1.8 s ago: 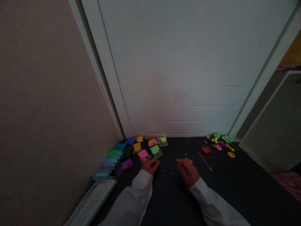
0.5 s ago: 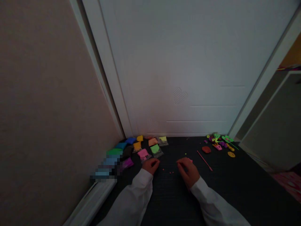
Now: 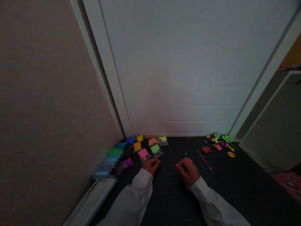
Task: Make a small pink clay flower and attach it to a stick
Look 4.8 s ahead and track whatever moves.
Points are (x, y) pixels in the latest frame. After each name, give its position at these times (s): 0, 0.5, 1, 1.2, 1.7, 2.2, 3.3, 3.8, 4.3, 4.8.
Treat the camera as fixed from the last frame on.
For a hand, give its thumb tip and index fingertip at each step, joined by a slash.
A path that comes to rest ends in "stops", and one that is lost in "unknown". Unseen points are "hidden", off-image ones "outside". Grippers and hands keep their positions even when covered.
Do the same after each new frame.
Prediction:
right hand: (178, 165)/(179, 168) (177, 167)/(177, 168) (179, 165)/(177, 167) (177, 167)/(179, 171) (178, 167)/(174, 163) (177, 166)/(177, 170) (175, 168)/(174, 170) (175, 169)/(174, 169) (174, 170)/(174, 170) (176, 167)/(178, 173)

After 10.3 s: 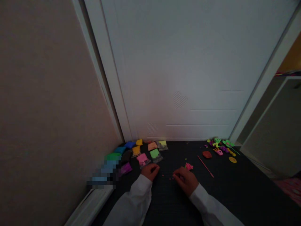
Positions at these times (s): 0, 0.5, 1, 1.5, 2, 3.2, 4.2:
tiny pink clay piece: (173, 175) (173, 175) (174, 174) (175, 173) (176, 171) (176, 173) (169, 184)
right hand: (175, 176)/(174, 176) (175, 175)/(174, 176) (176, 174)/(175, 177) (176, 174)/(176, 176) (178, 172)/(177, 176) (178, 172)/(177, 174) (171, 186)/(169, 184)

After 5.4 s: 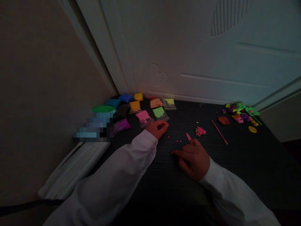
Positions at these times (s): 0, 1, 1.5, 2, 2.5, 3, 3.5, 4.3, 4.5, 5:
right hand: (180, 160)/(173, 154) (173, 155)/(170, 151) (176, 157)/(171, 154) (176, 156)/(171, 153) (177, 158)/(171, 155) (179, 158)/(175, 157) (177, 159)/(170, 153) (174, 159)/(166, 153) (174, 159)/(167, 154) (177, 163)/(169, 154)

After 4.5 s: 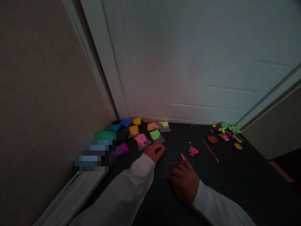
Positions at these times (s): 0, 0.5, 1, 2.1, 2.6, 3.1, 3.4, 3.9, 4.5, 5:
tiny pink clay piece: (166, 176) (165, 178) (168, 169) (166, 156) (166, 152) (176, 146) (176, 147) (176, 148) (167, 158) (169, 158)
left hand: (163, 149)/(164, 150) (164, 149)/(164, 147) (163, 148)/(164, 147) (164, 148)/(165, 149) (166, 153)/(164, 148) (166, 178)/(169, 173) (164, 179)/(167, 175) (166, 172)/(168, 166) (168, 157)/(166, 146) (168, 158)/(168, 146)
right hand: (171, 183)/(164, 177) (175, 186)/(166, 177) (170, 169)/(169, 168) (169, 161)/(166, 156) (173, 160)/(167, 152) (181, 153)/(176, 146) (180, 154)/(176, 147) (180, 154)/(175, 148) (169, 161)/(172, 155) (170, 159)/(172, 154)

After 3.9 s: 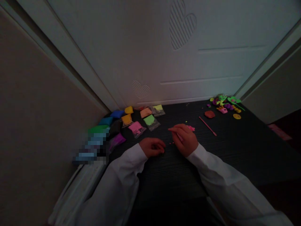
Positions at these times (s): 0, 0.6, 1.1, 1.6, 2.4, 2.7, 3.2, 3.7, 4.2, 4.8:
tiny pink clay piece: (169, 130) (162, 140) (164, 140) stops
left hand: (164, 152)/(166, 147) (163, 139)/(161, 129) (162, 140)/(162, 129) (162, 141)/(163, 130) (162, 140)/(164, 131) (162, 141)/(163, 131) (163, 140)/(163, 128) stops
right hand: (174, 135)/(168, 130) (164, 143)/(167, 137) (165, 141)/(167, 136) (166, 140)/(167, 133) (166, 140)/(167, 134) (166, 140)/(168, 135) (165, 140)/(168, 135) (167, 140)/(167, 136) (167, 140)/(167, 139) (166, 140)/(167, 139)

